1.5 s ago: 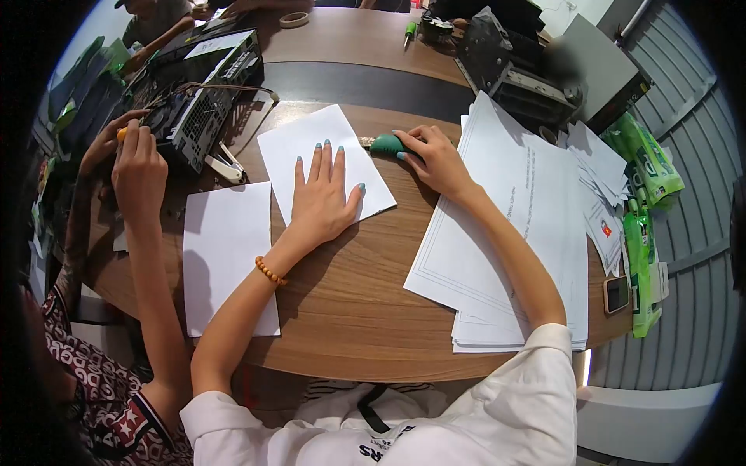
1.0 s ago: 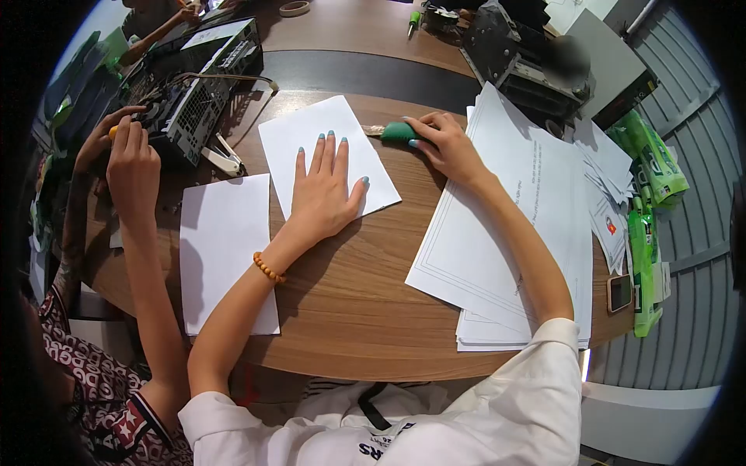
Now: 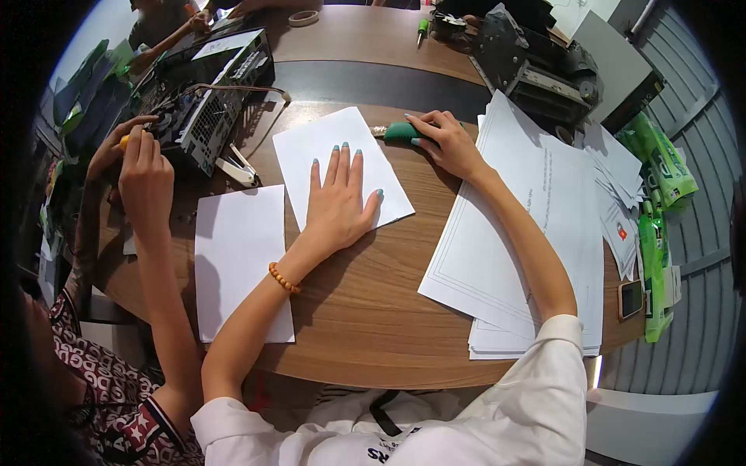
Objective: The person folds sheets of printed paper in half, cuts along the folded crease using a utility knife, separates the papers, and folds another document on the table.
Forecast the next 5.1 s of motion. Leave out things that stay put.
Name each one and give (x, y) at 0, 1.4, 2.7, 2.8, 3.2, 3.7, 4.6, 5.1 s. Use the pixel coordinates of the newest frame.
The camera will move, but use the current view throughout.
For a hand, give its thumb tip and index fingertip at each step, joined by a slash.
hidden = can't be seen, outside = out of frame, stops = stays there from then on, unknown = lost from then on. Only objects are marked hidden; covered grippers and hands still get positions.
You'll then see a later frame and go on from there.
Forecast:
green utility knife: (409, 133) (416, 149) (412, 137) (414, 137) (413, 134) (408, 124) (451, 131) (449, 139)
right hand: (421, 141)/(409, 118) (421, 160)/(422, 137) (414, 149)/(414, 130) (416, 150)/(416, 131) (415, 144)/(415, 126) (408, 134)/(408, 114) (425, 126)/(436, 112) (378, 139)/(380, 141)

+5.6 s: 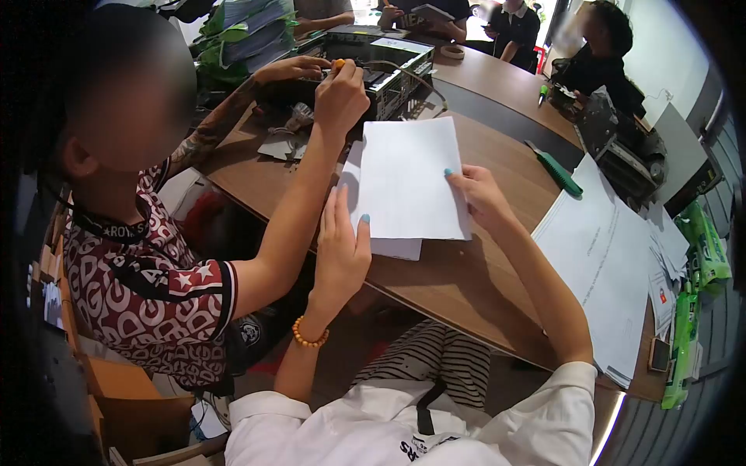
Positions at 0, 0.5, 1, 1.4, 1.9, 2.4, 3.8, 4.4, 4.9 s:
small folded white paper: (413, 179) (390, 197) (445, 145) (424, 180) (382, 199) (383, 201) (378, 196) stops
large printed title sheet: (596, 256) (596, 256) (596, 256) (596, 256) (596, 256) (596, 256) (608, 264) (647, 267) (544, 305)
left hand: (361, 219)/(346, 187) (354, 234)/(332, 203) (350, 235)/(327, 202) (344, 231)/(324, 198) (349, 238)/(331, 203) (341, 238)/(331, 205) (479, 249)/(496, 222) (509, 275)/(520, 236) (447, 313)/(491, 242)
right hand: (447, 172)/(440, 173) (421, 187)/(416, 191) (488, 143)/(482, 145) (461, 174)/(455, 173) (412, 190)/(410, 197) (418, 238)/(427, 225) (600, 339)/(605, 328) (662, 377)/(669, 366) (506, 432)/(493, 417)

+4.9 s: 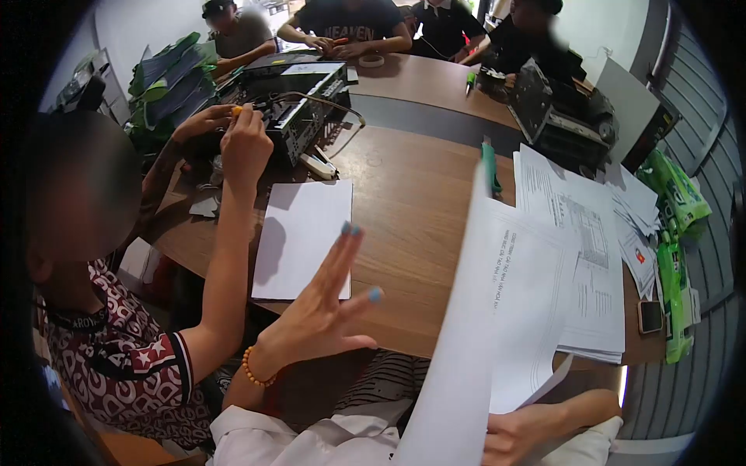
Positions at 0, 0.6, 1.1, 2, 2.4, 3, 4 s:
large printed title sheet: (495, 315) (436, 317) (445, 305) (472, 243) (473, 258) (473, 258) (467, 259)
left hand: (381, 349)/(385, 286) (350, 351)/(358, 332) (338, 334)/(342, 342) (459, 290)/(459, 245) (484, 341)/(489, 293) (483, 342)/(486, 295) (471, 331)/(484, 294)
right hand: (467, 459)/(446, 448) (493, 465)/(496, 445) (537, 369)/(527, 336) (543, 311)/(547, 306) stops

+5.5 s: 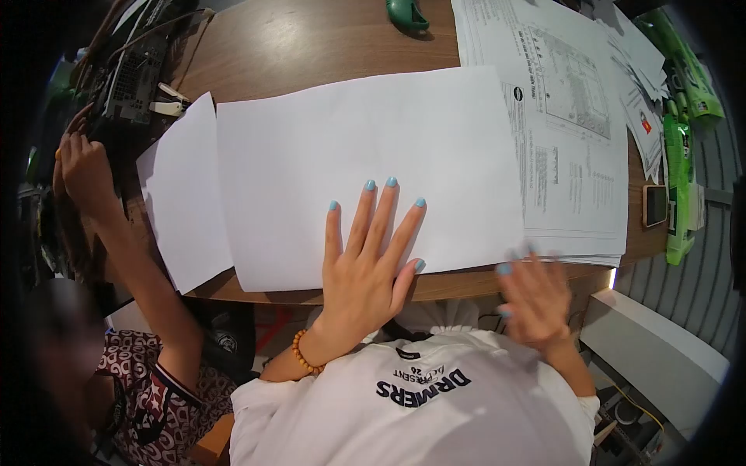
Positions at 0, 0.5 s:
right hand: (502, 297)/(503, 268) (451, 291)/(436, 263)

